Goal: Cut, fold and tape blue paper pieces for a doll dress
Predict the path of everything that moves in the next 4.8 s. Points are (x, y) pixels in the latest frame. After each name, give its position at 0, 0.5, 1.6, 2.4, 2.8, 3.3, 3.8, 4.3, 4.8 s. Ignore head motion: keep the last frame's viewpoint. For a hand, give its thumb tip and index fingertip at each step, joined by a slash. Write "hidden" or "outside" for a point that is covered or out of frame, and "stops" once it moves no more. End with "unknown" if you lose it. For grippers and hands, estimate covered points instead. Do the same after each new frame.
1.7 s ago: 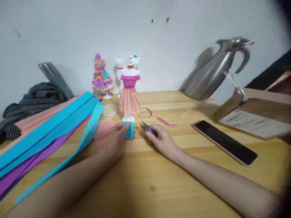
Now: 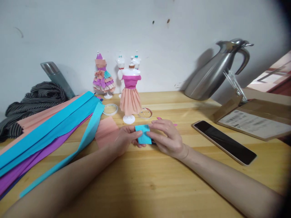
light blue paper strip: (143, 134) (146, 137) (138, 127) (137, 124) (136, 126) (134, 126) (139, 130) (138, 129) (137, 128)
left hand: (145, 132)/(144, 138) (149, 136)/(145, 141) (143, 129)/(142, 130) (131, 117)/(134, 124) (135, 119)/(134, 126) (128, 116)/(130, 120) (137, 129)/(136, 127) (136, 126)/(136, 135) (122, 116)/(123, 117)
right hand: (153, 136)/(146, 136) (146, 133)/(152, 135) (144, 132)/(147, 133) (141, 131)/(141, 135) (140, 134)/(140, 134) (137, 134)/(139, 133) (136, 124)/(146, 132) (138, 134)/(141, 133) (157, 139)/(155, 141)

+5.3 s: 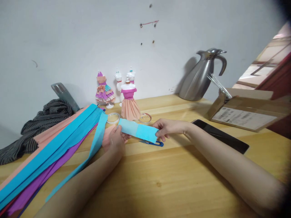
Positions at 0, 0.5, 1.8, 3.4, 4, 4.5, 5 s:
light blue paper strip: (138, 131) (138, 131) (123, 116) (141, 135) (149, 141) (148, 139) (138, 127)
small folded blue paper piece: hidden hidden hidden hidden (139, 132) (133, 127) (117, 113)
left hand: (122, 124)/(124, 126) (133, 126)/(135, 134) (101, 101)/(103, 113) (142, 134)/(139, 141) (131, 121)/(128, 128) (136, 126)/(134, 130) (123, 112)/(119, 116)
right hand: (157, 138)/(157, 137) (146, 134)/(137, 132) (148, 136)/(145, 138) (139, 136)/(143, 139) (146, 131)/(145, 132) (149, 132)/(144, 133) (142, 135)/(142, 136)

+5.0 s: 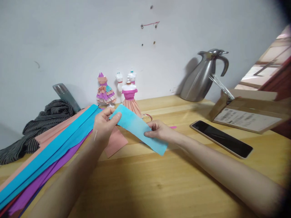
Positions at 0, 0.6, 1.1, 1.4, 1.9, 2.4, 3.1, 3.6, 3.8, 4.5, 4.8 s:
light blue paper strip: (139, 128) (132, 128) (140, 141) (142, 139) (142, 140) (143, 138) (143, 142) (150, 139) (146, 135) (144, 135) (141, 135)
small folded blue paper piece: (118, 114) (108, 110) (118, 121) (115, 122) (115, 129) (114, 135) (112, 133) stops
left hand: (123, 113)/(119, 117) (110, 110)/(109, 109) (124, 115)/(121, 118) (122, 118)/(119, 116) (123, 122)/(120, 119) (123, 124)/(119, 124) (117, 126)/(112, 131) (145, 142)/(143, 146) (147, 138)/(139, 138) (147, 141)/(141, 137) (140, 128)/(136, 129)
right hand: (143, 136)/(143, 137) (147, 145)/(150, 145) (157, 159)/(156, 158) (163, 155)/(162, 157) (165, 152)/(164, 153) (168, 148)/(165, 153) (154, 149)/(151, 148) (145, 124)/(137, 128) (151, 113)/(138, 125) (146, 126)/(150, 128) (147, 123)/(150, 127)

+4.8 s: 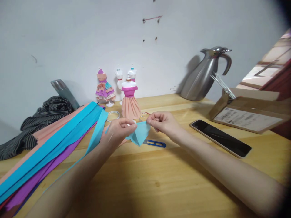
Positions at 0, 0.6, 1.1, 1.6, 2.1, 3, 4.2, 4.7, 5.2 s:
blue thread snips: (155, 143) (155, 143) (151, 143) (163, 118) (158, 125) (155, 120) (142, 128) (142, 129) (142, 130)
left hand: (139, 126)/(135, 127) (137, 124)/(132, 129) (136, 127)/(129, 132) (135, 128)/(130, 131) (138, 127)/(136, 133) unknown
right hand: (146, 121)/(150, 125) (144, 123)/(148, 126) (161, 148)/(157, 144) (158, 126)/(156, 125) (148, 127)/(147, 131) (141, 128)/(148, 128) (143, 126)/(151, 136) (142, 128)/(149, 138) (142, 129)/(149, 139)

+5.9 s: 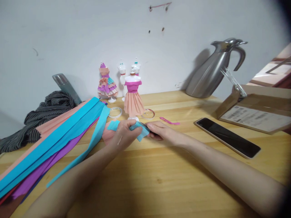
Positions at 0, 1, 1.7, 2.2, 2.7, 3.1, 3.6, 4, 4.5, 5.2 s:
light blue paper strip: hidden (142, 134) (140, 134) (143, 130) (144, 127) (141, 124) (137, 124) (133, 121) (134, 124) (139, 122)
blue thread snips: (145, 127) (145, 128) (152, 121) (161, 119) (154, 139) stops
right hand: (146, 124)/(151, 136) (144, 126)/(153, 136) (150, 123)/(154, 126) (156, 123)/(164, 127) (151, 127)/(151, 130) (146, 121)/(149, 123) (143, 121)/(147, 122) (144, 111)/(144, 112) (139, 122)/(134, 115) (142, 115)/(142, 117)

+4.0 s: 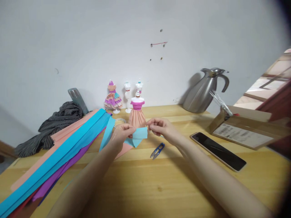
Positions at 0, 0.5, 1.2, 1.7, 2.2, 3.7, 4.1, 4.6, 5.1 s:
blue thread snips: (157, 151) (157, 151) (157, 151) (157, 151) (157, 151) (151, 131) stops
left hand: (137, 129)/(135, 133) (139, 131)/(134, 136) (146, 138)/(144, 129) (143, 135)/(144, 134) (141, 132)/(143, 134) (141, 133)/(141, 136) (142, 134)/(142, 137) (143, 134)/(144, 137) (144, 134)/(146, 135)
right hand: (149, 128)/(148, 128) (144, 136)/(140, 130) (147, 131)/(146, 132) (146, 131)/(145, 133) (146, 132)/(145, 134) (152, 134)/(145, 131) (151, 138)/(145, 133) (150, 137)/(148, 137) (148, 137)/(147, 140)

